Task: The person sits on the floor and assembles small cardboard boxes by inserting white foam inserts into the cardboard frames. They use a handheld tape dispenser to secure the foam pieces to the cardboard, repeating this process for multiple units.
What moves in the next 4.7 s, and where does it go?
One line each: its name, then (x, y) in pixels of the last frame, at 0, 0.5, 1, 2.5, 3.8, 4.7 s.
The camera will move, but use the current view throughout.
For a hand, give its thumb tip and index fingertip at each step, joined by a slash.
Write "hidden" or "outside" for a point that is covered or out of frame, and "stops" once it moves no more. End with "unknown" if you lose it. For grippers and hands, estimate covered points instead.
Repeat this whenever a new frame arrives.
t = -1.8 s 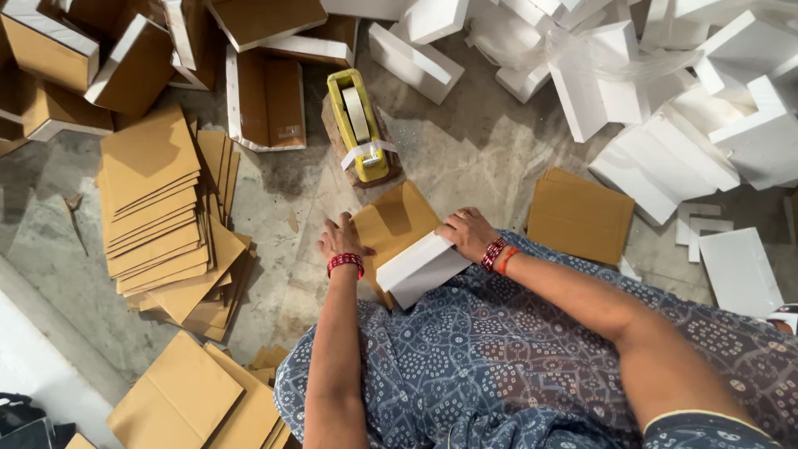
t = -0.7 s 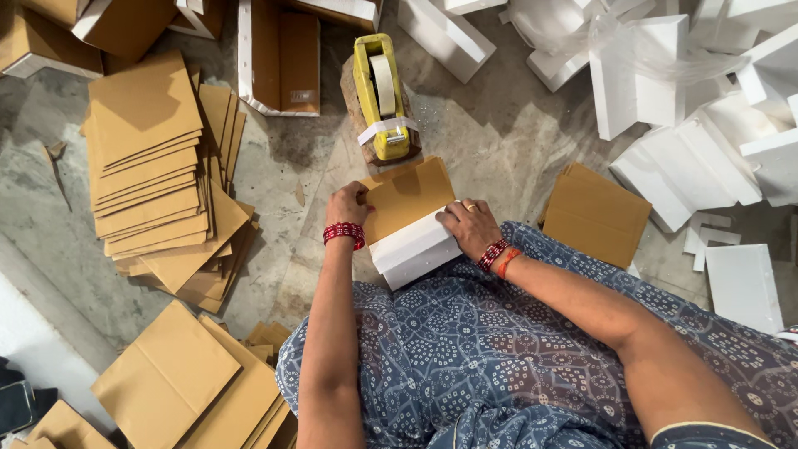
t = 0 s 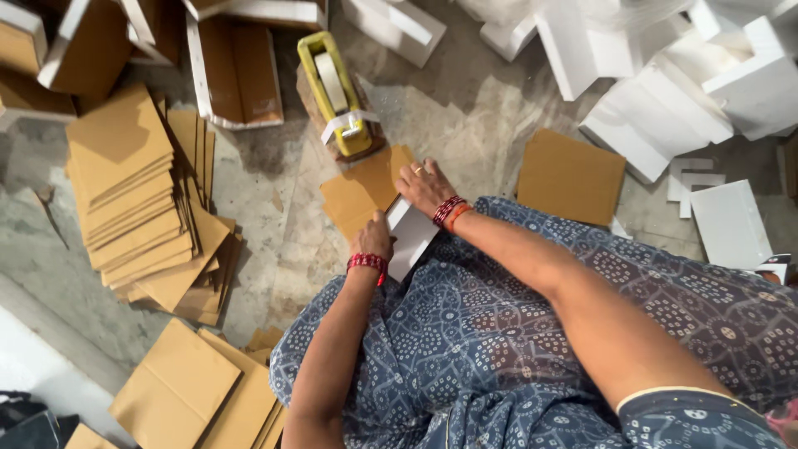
white L-shaped foam piece: (409, 234) (400, 209) (393, 219) (395, 222) (387, 204) (352, 218)
large creased cardboard sheet: (389, 210) (380, 186) (384, 190) (382, 192) hidden hidden
small brown cardboard sheet: (571, 177) (571, 177) (571, 177) (580, 190) (405, 229) (380, 238)
left hand: (395, 237)/(380, 223) (367, 221)/(361, 196) (366, 223)/(364, 198) (360, 229)/(355, 208) (366, 222)/(368, 206) (384, 211)/(374, 192)
right hand: (410, 185)/(407, 185) (443, 189)/(442, 158) (404, 201)/(399, 171) (566, 204)/(564, 158) (425, 177)/(428, 153) (393, 190)/(386, 185)

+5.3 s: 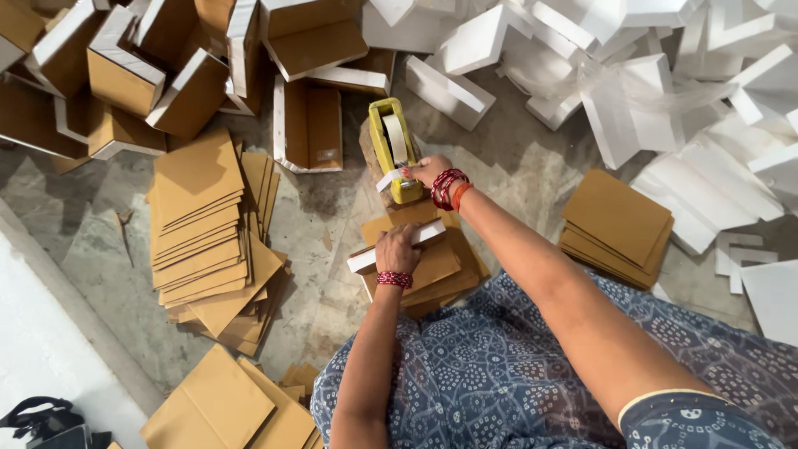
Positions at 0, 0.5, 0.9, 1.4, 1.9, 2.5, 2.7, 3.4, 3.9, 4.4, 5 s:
white L-shaped foam piece: (397, 246) (400, 247) (397, 247) (398, 248) (395, 254) (395, 246) (414, 235) (436, 225) (456, 230) stops
small brown cardboard sheet: (421, 264) (421, 268) (421, 269) (424, 266) (424, 273) (425, 265) (424, 266) (448, 253) (466, 255) (467, 251) (452, 256)
left hand: (419, 248)/(418, 227) (420, 248)/(420, 229) (423, 248)/(418, 229) (422, 250)/(418, 229) (423, 256)/(416, 236) (426, 248)/(419, 229) (398, 250)/(394, 232) (424, 242)/(410, 226) (421, 247)/(415, 228) (419, 239)/(415, 223) (424, 241)/(414, 234)
right hand: (402, 174)/(411, 178) (441, 255)/(443, 257) (446, 240)/(447, 235) (414, 196)/(413, 201) (438, 229)/(442, 228) (438, 227)/(433, 223) (445, 222)/(442, 219) (399, 171)/(406, 173) (429, 258)/(427, 261) (429, 258)/(426, 256) (402, 196)/(407, 202)

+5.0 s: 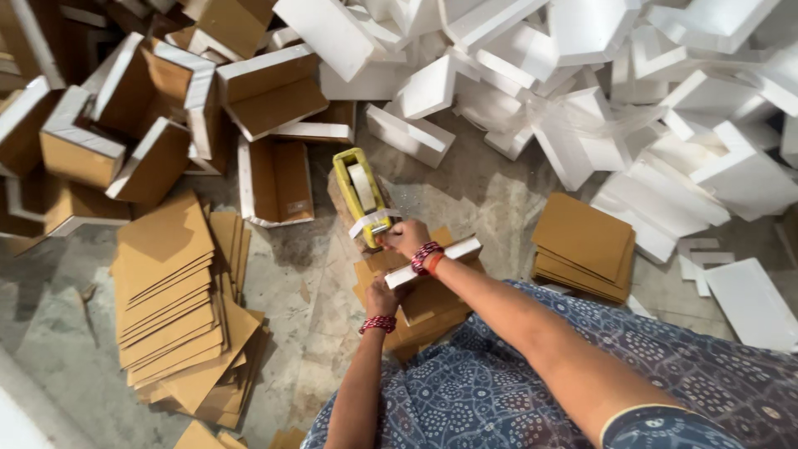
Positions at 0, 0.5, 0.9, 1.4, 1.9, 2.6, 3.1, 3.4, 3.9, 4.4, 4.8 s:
white L-shaped foam piece: (433, 262) (432, 262) (436, 262) (406, 250) (374, 288) (374, 285) (373, 286) (377, 285) (379, 282) (398, 274) (420, 267)
small brown cardboard sheet: (436, 293) (436, 293) (439, 291) (419, 289) (399, 303) (396, 307) (400, 302) (403, 300) (403, 298) (405, 301) (430, 292)
left hand: (407, 282)/(397, 276) (410, 284)/(390, 265) (414, 284)/(399, 274) (400, 274)/(385, 265) (381, 289)/(384, 267) (384, 284)/(390, 267) (386, 287)/(390, 266) (388, 286)/(391, 266) (391, 283)/(390, 269) (369, 297)/(361, 283) (406, 282)/(391, 264)
right hand: (379, 241)/(385, 246) (397, 261)/(403, 263) (403, 253)/(400, 249) (425, 264)/(439, 248) (405, 232)/(410, 229) (424, 292)/(426, 295) (423, 265)/(427, 260) (389, 235)/(390, 238) (408, 252)/(414, 250) (430, 269)/(418, 244) (365, 213)/(374, 215)

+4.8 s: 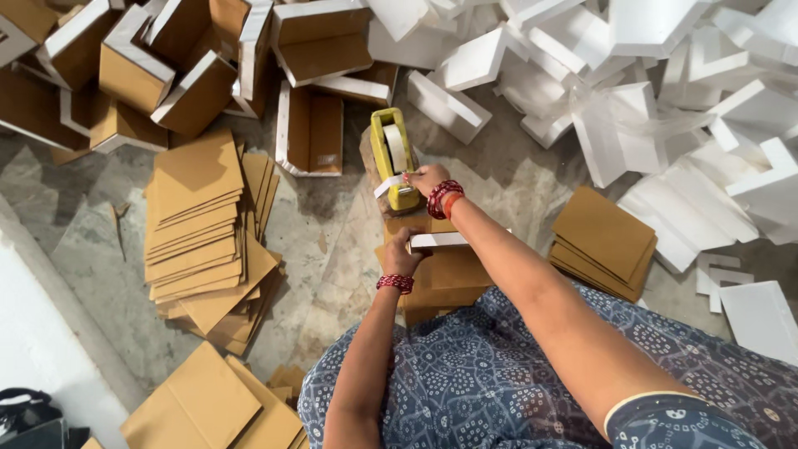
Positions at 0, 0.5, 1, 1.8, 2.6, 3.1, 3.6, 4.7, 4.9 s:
white L-shaped foam piece: (449, 239) (467, 239) (467, 239) (471, 237) hidden hidden hidden hidden hidden
small brown cardboard sheet: (454, 266) (473, 264) (465, 268) (463, 265) hidden hidden hidden hidden hidden
white L-shaped foam piece: (448, 106) (448, 106) (448, 106) (448, 106) (448, 106) (448, 94) (519, 253) (477, 307) (470, 313)
left hand: (432, 252)/(422, 232) (433, 253)/(430, 235) (434, 258)/(425, 243) (443, 253)/(428, 235) (388, 268)/(368, 241) (420, 278)/(391, 229) (424, 273)/(393, 226) (418, 274)/(418, 240) (414, 276)/(411, 245)
right hand: (404, 178)/(412, 182) (438, 266)/(435, 268) (437, 256)/(442, 255) (433, 232)/(438, 228) (412, 74)/(404, 39) (472, 104)/(476, 93) (546, 248)/(538, 224) (488, 280)/(476, 278) (480, 298)/(469, 293)

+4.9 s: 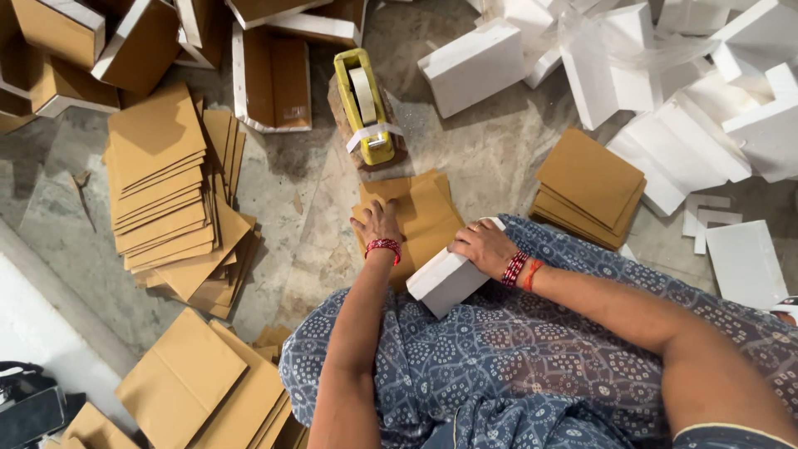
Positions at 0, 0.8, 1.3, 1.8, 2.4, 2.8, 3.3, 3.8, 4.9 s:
white L-shaped foam piece: (454, 269) (409, 246) (415, 234) (429, 224) (427, 219) (424, 208) (424, 206) (434, 201) (389, 206)
large creased cardboard sheet: (411, 227) (399, 203) (402, 209) (420, 197) (423, 188) hidden hidden hidden hidden
small brown cardboard sheet: (590, 176) (590, 176) (590, 176) (609, 177) (615, 169) (469, 236) (442, 231) (448, 234) (416, 226)
left hand: (397, 234)/(392, 203) (377, 200)/(373, 188) (396, 233)/(389, 206) (396, 224)/(400, 197) (398, 221)/(398, 193) (400, 222)/(400, 191) (397, 213)/(400, 192) (408, 214)/(402, 192) (398, 211)/(398, 192)
right hand: (464, 253)/(452, 249) (422, 229)/(409, 223) (407, 210)/(392, 194) (587, 201)/(608, 151) (610, 159)/(609, 132) (450, 215)/(452, 218) (416, 208)/(418, 206) (423, 195)/(417, 191) (433, 200)/(419, 184)

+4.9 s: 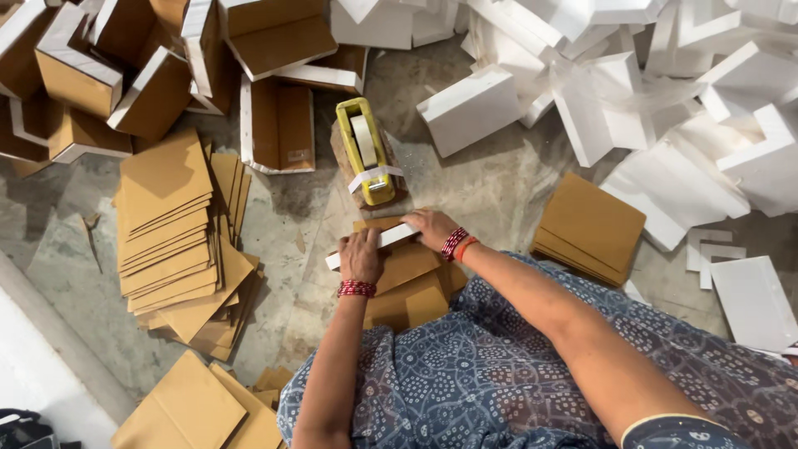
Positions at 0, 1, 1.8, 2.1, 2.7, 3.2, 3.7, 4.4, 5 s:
white L-shaped foam piece: (374, 244) (369, 247) (372, 253) (370, 249) (376, 258) (416, 230) (440, 222) (435, 225) (417, 218)
small brown cardboard sheet: (399, 264) (385, 273) (395, 274) (393, 269) (408, 279) (445, 261) (442, 254) (462, 248) (450, 244)
left hand: (383, 249)/(382, 231) (386, 249)/(385, 231) (389, 253)/(386, 235) (395, 255)/(388, 237) (401, 260)/(396, 242) (398, 241)/(391, 220) (412, 246)/(401, 227) (394, 253)/(389, 236) (395, 243)/(386, 228)
right hand: (419, 235)/(405, 220) (419, 247)/(419, 251) (416, 200)/(412, 201) (394, 215)/(397, 214) (403, 231)/(400, 220) (450, 228)/(447, 206) (375, 175)/(385, 178) (412, 252)/(412, 254) (399, 224)/(406, 220)

